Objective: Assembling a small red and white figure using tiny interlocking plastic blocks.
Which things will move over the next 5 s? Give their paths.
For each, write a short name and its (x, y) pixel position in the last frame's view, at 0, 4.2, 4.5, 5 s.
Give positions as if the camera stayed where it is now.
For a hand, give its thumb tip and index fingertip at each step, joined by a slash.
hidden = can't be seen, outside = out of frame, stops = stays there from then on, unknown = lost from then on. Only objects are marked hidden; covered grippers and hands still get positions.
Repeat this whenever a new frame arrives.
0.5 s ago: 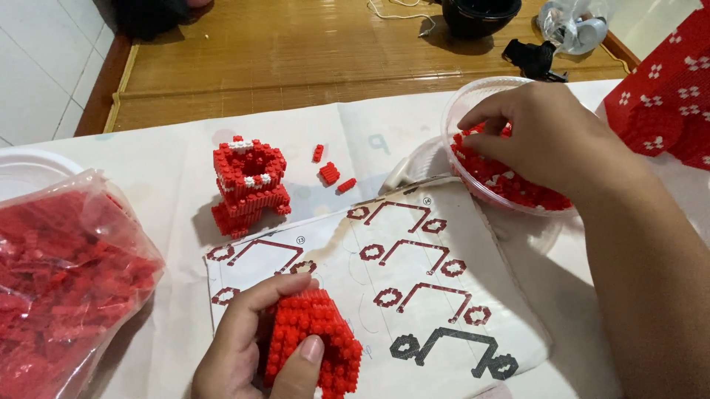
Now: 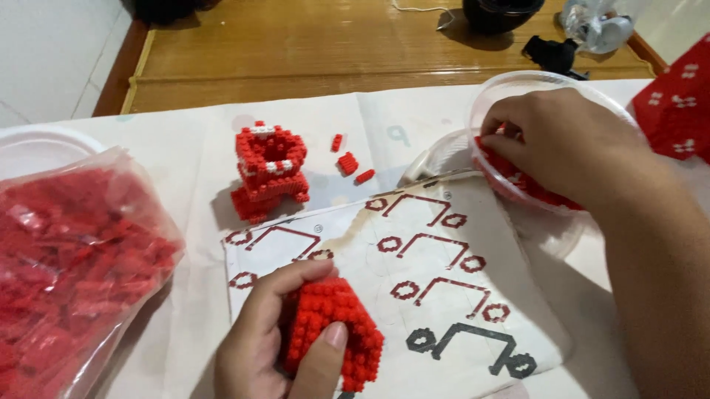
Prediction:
hollow red and white block assembly: (333, 335) (315, 337) stops
left hand: (337, 327)/(330, 271) (326, 342)/(322, 286) (313, 337)/(317, 296) (329, 357)/(318, 313)

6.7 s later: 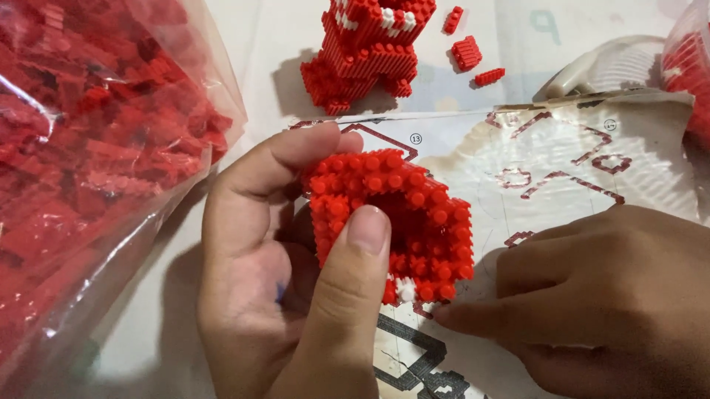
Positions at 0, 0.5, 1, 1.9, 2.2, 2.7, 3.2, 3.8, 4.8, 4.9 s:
hollow red and white block assembly: (390, 227) (393, 227) (403, 244) (353, 242) (359, 244) (359, 241) (361, 242) (386, 245) (442, 230) (413, 214)
small red brick: hidden hidden hidden hidden hidden hidden hidden outside (522, 215) (521, 214)
left hand: (363, 225)/(332, 161) (339, 235)/(328, 174) (385, 224)/(372, 155) (337, 235)/(328, 175) (343, 237)/(330, 176) (341, 234)/(332, 176) (343, 237)/(333, 178) (366, 255)/(348, 178) (503, 287)/(396, 160) (487, 267)/(360, 147)
right hand: (494, 324)/(427, 317) (491, 325)/(427, 318) outside outside outside outside outside outside (537, 224)/(494, 200) (539, 220)/(497, 199)

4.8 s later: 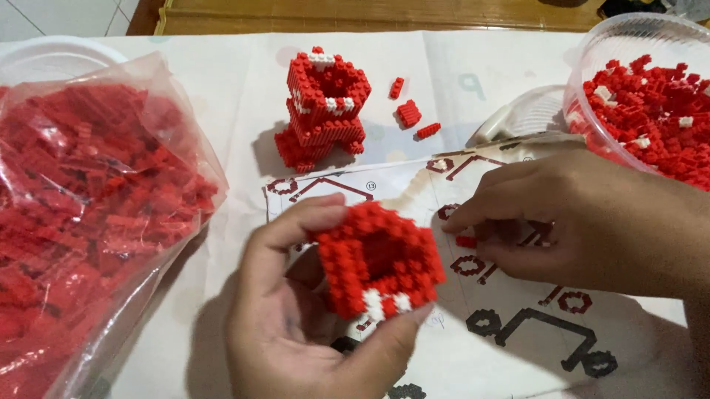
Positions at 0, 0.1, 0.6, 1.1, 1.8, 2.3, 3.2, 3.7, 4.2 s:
hollow red and white block assembly: (377, 260) (353, 251) (335, 247) (330, 248) (343, 252) (346, 252) (362, 252) (377, 254) (385, 261)
small red brick: (466, 241) (466, 240) (468, 243) (469, 244) (467, 246) (469, 246) (462, 269) (461, 265) (460, 263)
left hand: (425, 301)/(340, 211) (409, 286)/(313, 204) (396, 288)/(293, 204) (390, 291)/(286, 207) (406, 294)/(308, 192) (406, 292)/(315, 197) (417, 290)/(331, 200) (423, 295)/(351, 203) (429, 305)/(362, 209)
right hand: (478, 248)/(442, 230) (480, 244)/(446, 229) (479, 246)/(455, 232) (480, 249)/(458, 230) (476, 247)/(462, 240) (480, 249)/(470, 245) (468, 271)/(462, 266) stops

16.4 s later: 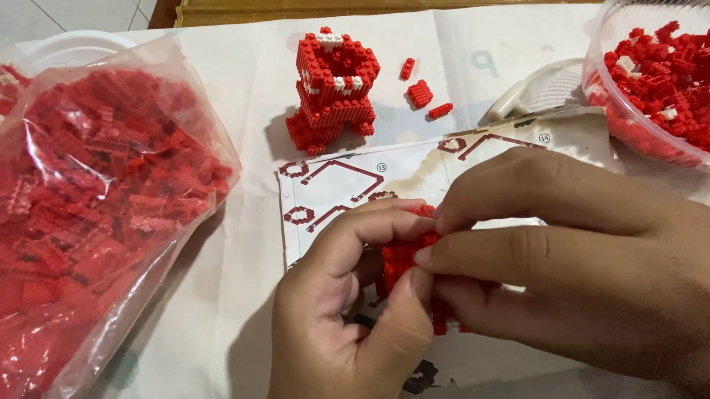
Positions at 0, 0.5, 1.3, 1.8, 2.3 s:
hollow red and white block assembly: (413, 264) (433, 269) (429, 249) (456, 252) (445, 254)
left hand: (425, 269)/(433, 226) (423, 268)/(429, 233) (370, 256)/(379, 201) (397, 295)/(381, 206) (395, 304)/(399, 227)

